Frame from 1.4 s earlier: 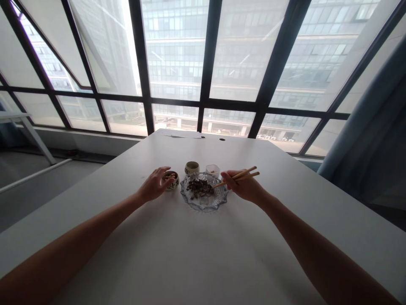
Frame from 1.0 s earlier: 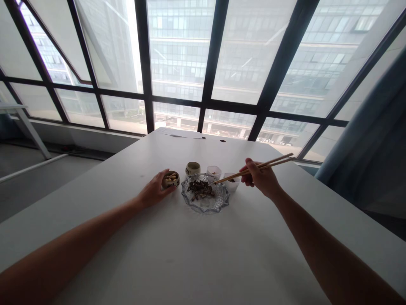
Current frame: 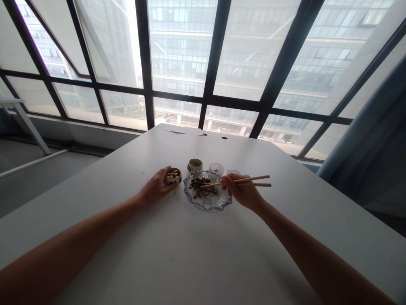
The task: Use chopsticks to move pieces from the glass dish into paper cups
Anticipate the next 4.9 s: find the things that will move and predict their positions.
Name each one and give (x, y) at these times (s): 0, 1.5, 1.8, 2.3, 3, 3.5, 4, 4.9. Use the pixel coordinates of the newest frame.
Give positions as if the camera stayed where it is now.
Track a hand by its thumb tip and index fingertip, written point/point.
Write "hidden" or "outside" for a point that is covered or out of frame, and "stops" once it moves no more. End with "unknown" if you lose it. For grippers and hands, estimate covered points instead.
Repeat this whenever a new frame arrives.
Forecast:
pair of wooden chopsticks: (237, 182) (248, 192) (245, 191) (225, 163) (235, 176) (242, 178) (254, 182) (302, 177)
left hand: (177, 184)/(172, 167) (192, 172)/(201, 157) (192, 170)/(204, 155) (192, 171)/(203, 153) (192, 174)/(198, 156) (190, 168)/(196, 156) (177, 184)/(178, 170) (237, 183)/(237, 163)
right hand: (223, 177)/(224, 188) (230, 183)/(228, 186) (229, 182)/(225, 184) (213, 157)/(215, 165) (222, 171)/(225, 183) (229, 172)/(228, 184) (250, 170)/(240, 181) (293, 163)/(278, 173)

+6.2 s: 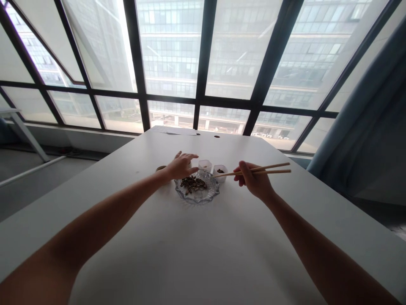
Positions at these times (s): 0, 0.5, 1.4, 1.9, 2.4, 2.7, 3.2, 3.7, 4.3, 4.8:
pair of wooden chopsticks: (252, 172) (231, 184) (234, 186) (246, 174) (249, 185) (248, 178) (224, 180) (218, 173) (214, 177) (213, 181)
left hand: (198, 169)/(199, 158) (168, 180)/(165, 166) stops
right hand: (239, 162)/(235, 174) (217, 177)/(219, 188) (220, 177)/(221, 188) (245, 160)/(234, 171) (236, 173)/(230, 177) (234, 171)/(235, 177) (209, 174)/(212, 184) (204, 168)/(206, 178) (202, 171)/(204, 181) (201, 174)/(205, 185)

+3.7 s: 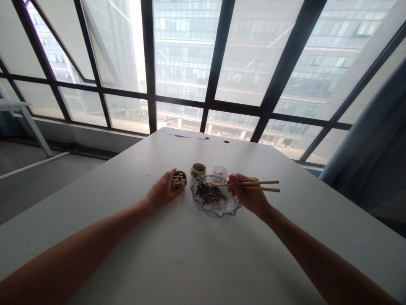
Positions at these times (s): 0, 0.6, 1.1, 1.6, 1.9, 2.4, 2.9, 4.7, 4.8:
pair of wooden chopsticks: (244, 185) (239, 188) (238, 193) (244, 184) (245, 186) (241, 194) (240, 187) hidden (251, 189)
left hand: (182, 188)/(177, 169) (182, 188)/(177, 169) (182, 188)/(177, 169) (182, 188)/(178, 169) (182, 188)/(177, 169) (183, 188)/(177, 169) (182, 188)/(177, 169) (196, 177)/(205, 160) (198, 176)/(206, 158)
right hand: (229, 177)/(229, 189) (225, 180)/(226, 191) (224, 184)/(227, 196) (232, 174)/(230, 184) (230, 178)/(230, 188) (223, 188)/(230, 197) (227, 180)/(229, 191) unknown

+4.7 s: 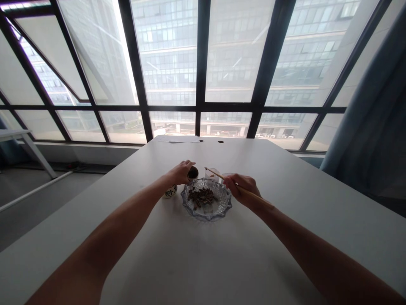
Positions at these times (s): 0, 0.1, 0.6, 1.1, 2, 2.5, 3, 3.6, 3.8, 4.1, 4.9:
pair of wooden chopsticks: hidden (237, 188) (218, 175) (220, 183) (223, 191) (225, 187) (218, 184) (223, 186) (220, 193) stops
left hand: (189, 182)/(196, 164) (190, 181)/(196, 162) (190, 182)/(195, 161) (191, 183)/(192, 165) (172, 194)/(166, 176) stops

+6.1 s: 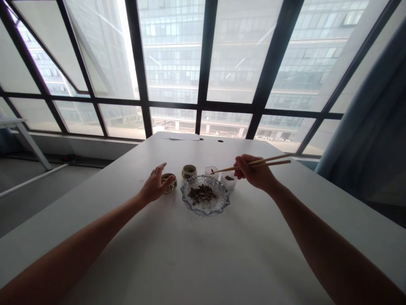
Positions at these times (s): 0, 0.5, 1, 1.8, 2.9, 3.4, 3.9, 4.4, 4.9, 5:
pair of wooden chopsticks: (251, 164) (274, 157) (277, 156) (251, 166) (236, 176) (257, 161) (256, 162) (237, 173) (230, 179) (228, 181)
left hand: (176, 177)/(169, 164) (233, 183)/(229, 164) (232, 184)/(235, 161) (198, 172)/(197, 164) (171, 184)/(168, 172) stops
right hand: (235, 159)/(236, 170) (257, 150)/(260, 163) (263, 145)/(263, 160) (235, 162)/(239, 174) (222, 174)/(230, 184) (244, 153)/(245, 165) (238, 157)/(241, 172) (220, 170)/(227, 181) (213, 179)/(221, 187) (212, 180)/(219, 187)

